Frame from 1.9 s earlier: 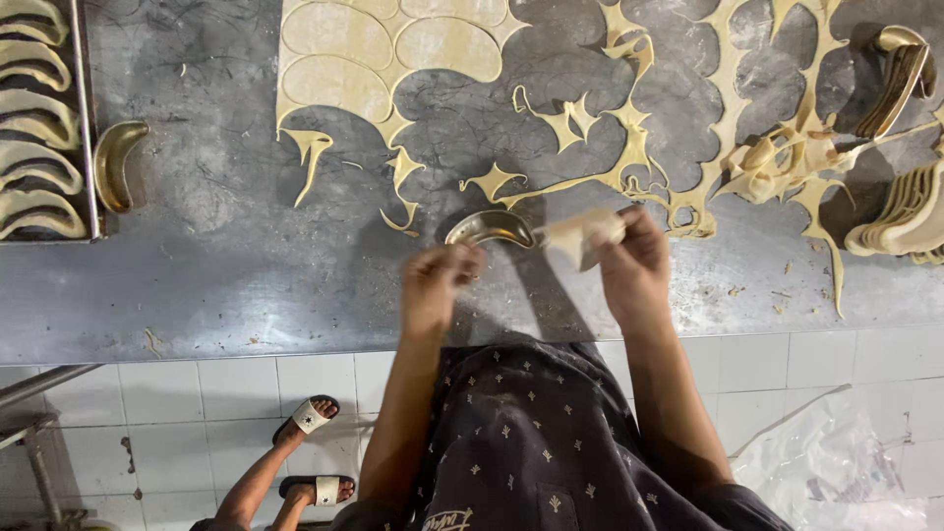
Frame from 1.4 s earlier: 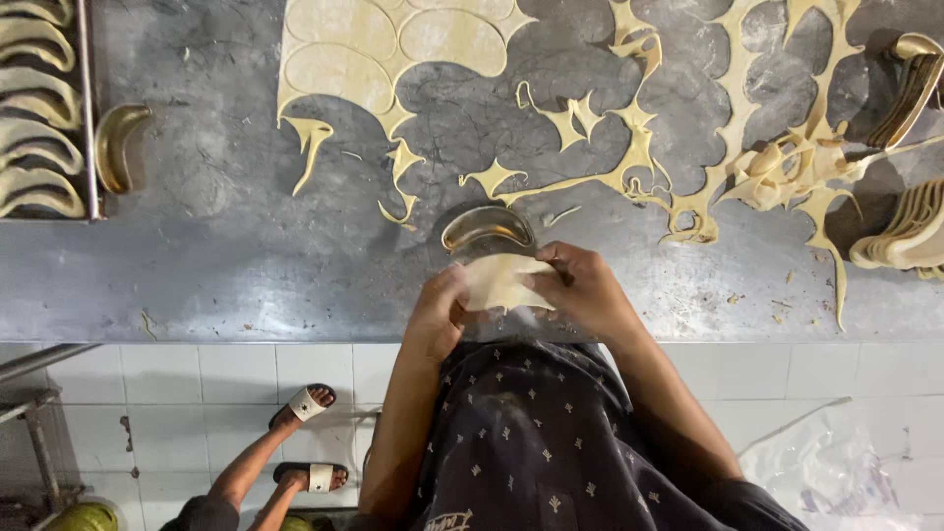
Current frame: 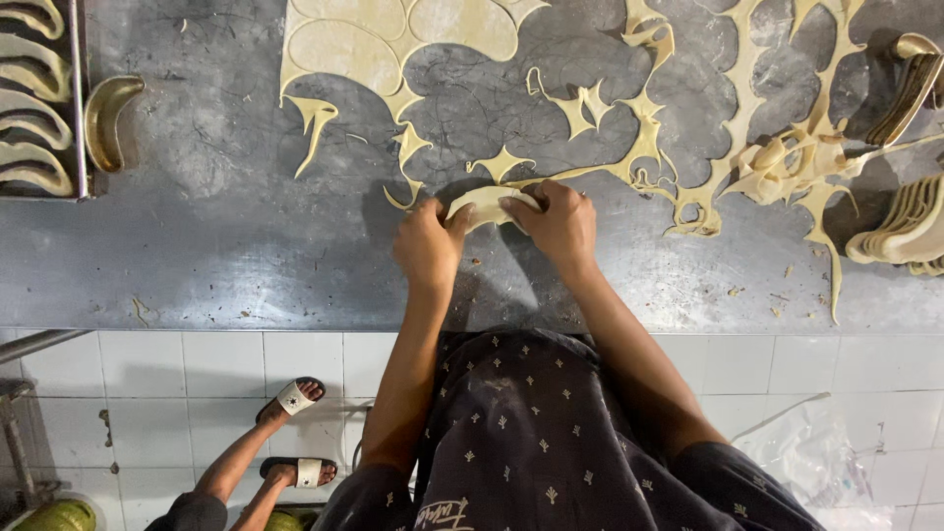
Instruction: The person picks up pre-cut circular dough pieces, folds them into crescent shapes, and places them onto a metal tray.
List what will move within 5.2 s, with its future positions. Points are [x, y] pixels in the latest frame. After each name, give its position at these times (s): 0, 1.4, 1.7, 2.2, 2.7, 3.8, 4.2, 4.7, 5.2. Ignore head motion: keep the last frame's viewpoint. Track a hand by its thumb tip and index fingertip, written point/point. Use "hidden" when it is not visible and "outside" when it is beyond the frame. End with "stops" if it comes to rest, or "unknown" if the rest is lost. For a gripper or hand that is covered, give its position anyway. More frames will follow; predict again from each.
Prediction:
crescent metal mold: [491, 215] [509, 235] hidden hidden hidden hidden hidden hidden hidden
oval dough piece: [491, 202] [507, 230] [503, 224] [508, 214] [482, 231] [514, 217] [699, 240] outside outside
left hand: [470, 212]/[447, 224] [486, 240]/[487, 221] [478, 235]/[478, 218] [455, 216]/[482, 225] [463, 221]/[484, 231] [492, 214]/[513, 221] [664, 231]/[670, 227] [855, 232]/[832, 188] [745, 225]/[732, 203]
right hand: [508, 204]/[537, 210] [514, 225]/[539, 211] [511, 221]/[524, 204] [543, 188]/[542, 206] [499, 228]/[508, 181] [530, 337]/[513, 294] [729, 255]/[734, 245] outside outside

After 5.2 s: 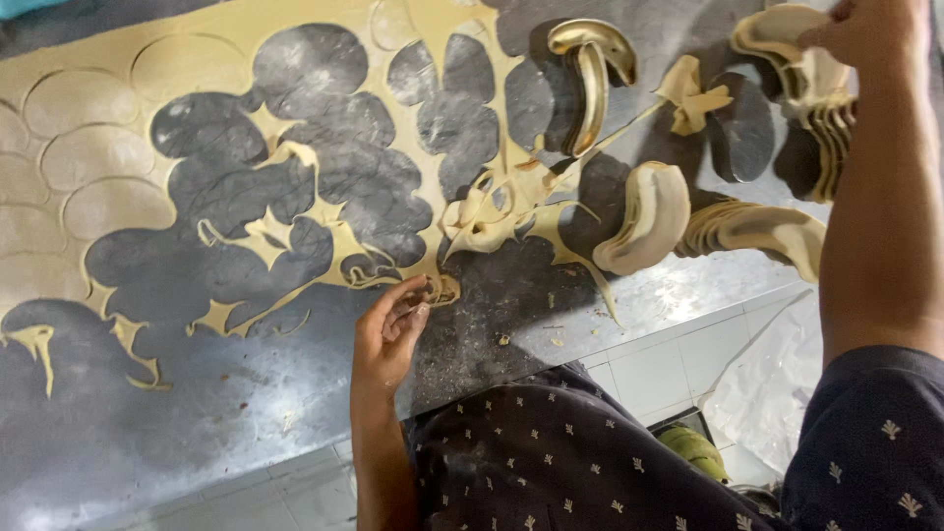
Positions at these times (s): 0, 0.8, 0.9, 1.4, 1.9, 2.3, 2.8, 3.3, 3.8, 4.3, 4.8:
crescent metal mold: [594, 40] [551, 52] [535, 63] [530, 42] [94, 432] [141, 431] [120, 416] [139, 407] [204, 376] [203, 372] hidden
oval dough piece: [118, 209] [118, 209] [118, 209] [118, 209] [118, 209] [118, 209] [118, 209] [118, 209] [99, 226] [171, 431] [170, 398]
left hand: [428, 307]/[425, 278] [306, 369]/[314, 337] [271, 390]/[279, 359] [147, 454]/[157, 414] [178, 406]/[146, 369] [184, 407]/[173, 380] [132, 402]/[138, 389] [171, 427]/[149, 422] [212, 392]/[195, 379] [183, 407]/[205, 406] [172, 396]/[175, 393]
right hand: [799, 39]/[835, 32] [596, 58]/[607, 26] [572, 76]/[593, 41] [524, 109]/[520, 107] [162, 423]/[166, 389] [189, 382]/[187, 376] [163, 320]/[166, 298] [195, 174]/[223, 152] [191, 186]/[192, 187] [209, 427]/[212, 396] [238, 381]/[238, 352]

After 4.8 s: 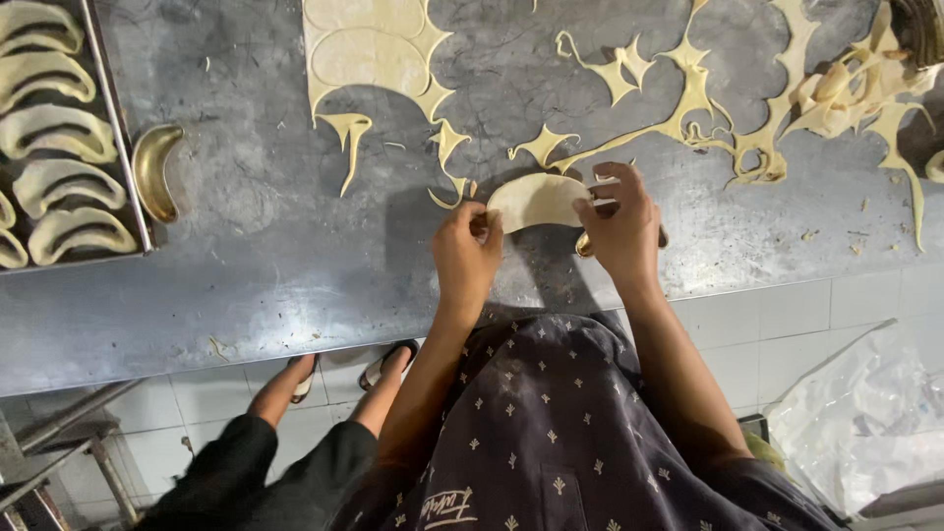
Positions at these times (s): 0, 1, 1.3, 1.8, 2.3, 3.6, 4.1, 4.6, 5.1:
oval dough piece: [538, 201] hidden hidden hidden hidden [545, 292] [558, 267] [695, 300] [711, 304]

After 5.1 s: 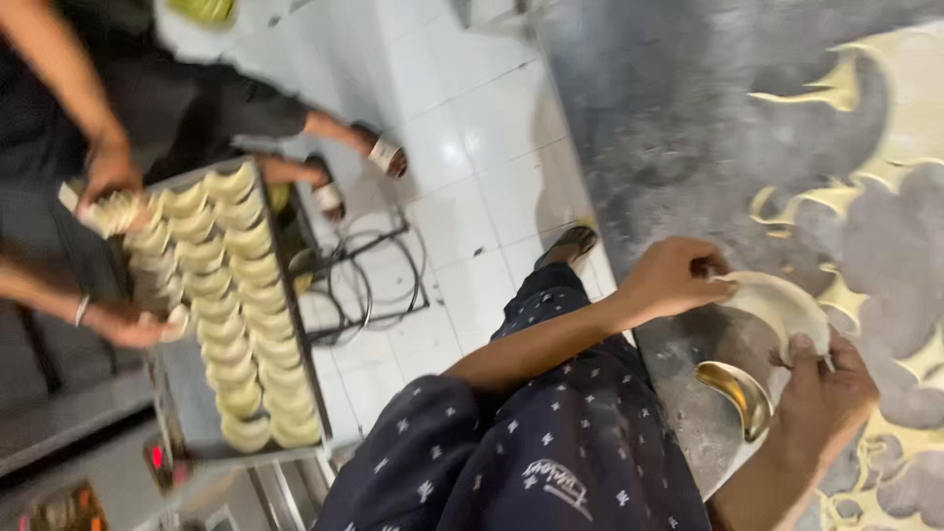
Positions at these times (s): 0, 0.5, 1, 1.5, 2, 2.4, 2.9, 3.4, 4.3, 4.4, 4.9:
oval dough piece: [779, 305] [629, 227] [599, 214] [598, 212] [595, 213] [593, 214] [596, 235] [593, 199] [540, 198] [533, 197] [526, 209]
left hand: [733, 291]/[726, 291] [583, 232]/[586, 221] [554, 223]/[553, 206] [555, 216]/[555, 200] [551, 218]/[555, 212] [552, 221]/[562, 204] [562, 243]/[572, 222] [541, 207]/[542, 192] [505, 187]/[532, 213] [494, 189]/[520, 210] [502, 190]/[526, 216]
right hand: [799, 343]/[809, 324] [665, 242]/[670, 230] [632, 226]/[630, 215] [631, 221]/[628, 206] [625, 222]/[624, 205] [622, 223]/[625, 222] [589, 224]/[614, 207] [624, 210]/[620, 201] [535, 278]/[542, 214] [562, 269]/[564, 205] [539, 216]/[552, 149]

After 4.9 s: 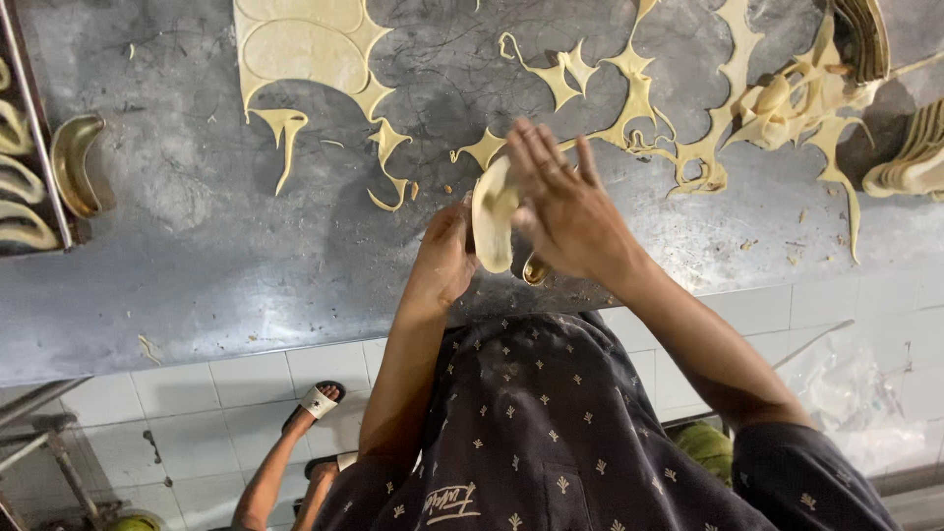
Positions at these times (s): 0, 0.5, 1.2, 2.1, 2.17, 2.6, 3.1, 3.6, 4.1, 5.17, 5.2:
oval dough piece: [494, 211] [558, 243] outside outside stops
crescent metal mold: [534, 270] [534, 270] [534, 270] [557, 210] [573, 207] [437, 265] [446, 259] [506, 234] [500, 218] hidden hidden
oval dough piece: hidden hidden outside outside outside outside outside [453, 172] [506, 254] [497, 242] [498, 239]
left hand: [466, 199]/[498, 215] [561, 218]/[576, 219] [658, 242]/[661, 211] [560, 227]/[542, 197] [573, 221]/[559, 188] [440, 286]/[412, 262] [436, 275]/[419, 244] [524, 276]/[505, 192] [476, 244]/[466, 248] [456, 240]/[446, 239] [456, 237]/[447, 237]
right hand: [505, 218]/[498, 149] [606, 256]/[600, 227] outside outside outside outside outside [477, 193]/[448, 144] [537, 264]/[537, 248] [528, 226]/[529, 218] [528, 225]/[529, 215]

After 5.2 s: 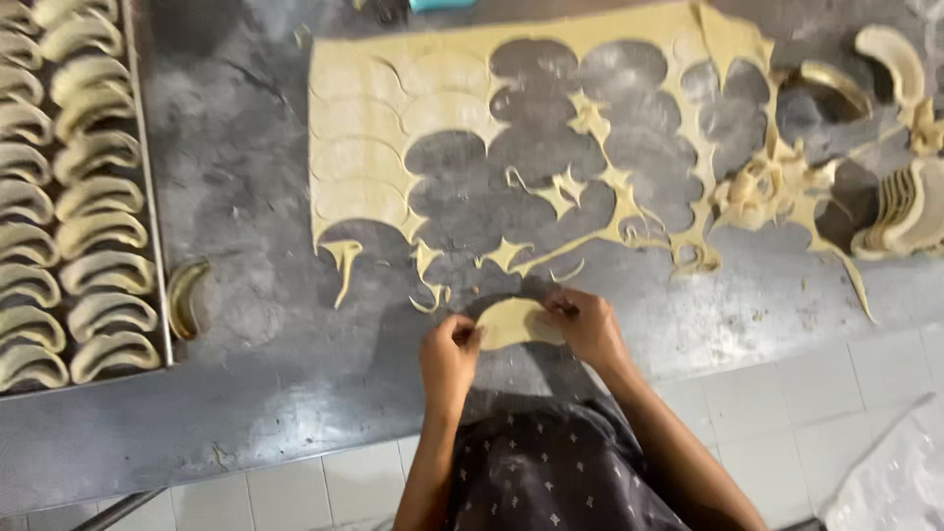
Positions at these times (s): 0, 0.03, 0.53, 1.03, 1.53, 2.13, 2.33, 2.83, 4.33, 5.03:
oval dough piece: [518, 323] [518, 320] [519, 323] [513, 317] [513, 318] [523, 301] [535, 295] [562, 286] [570, 291] [570, 292]
left hand: [483, 326]/[475, 326] [483, 324]/[475, 325] [484, 331]/[473, 326] [488, 327]/[478, 325] [487, 332]/[478, 325] [505, 316]/[488, 316] [511, 310]/[497, 305] [524, 305]/[524, 299] [543, 298]/[541, 290] [542, 298]/[539, 293]
right hand: [546, 308]/[546, 301] [545, 307]/[545, 299] [561, 324]/[560, 309] [566, 315]/[571, 317] [564, 320]/[572, 305] [541, 296]/[554, 293] [558, 282]/[561, 288] [582, 291]/[586, 288] [571, 293]/[580, 279] [585, 278]/[584, 286]

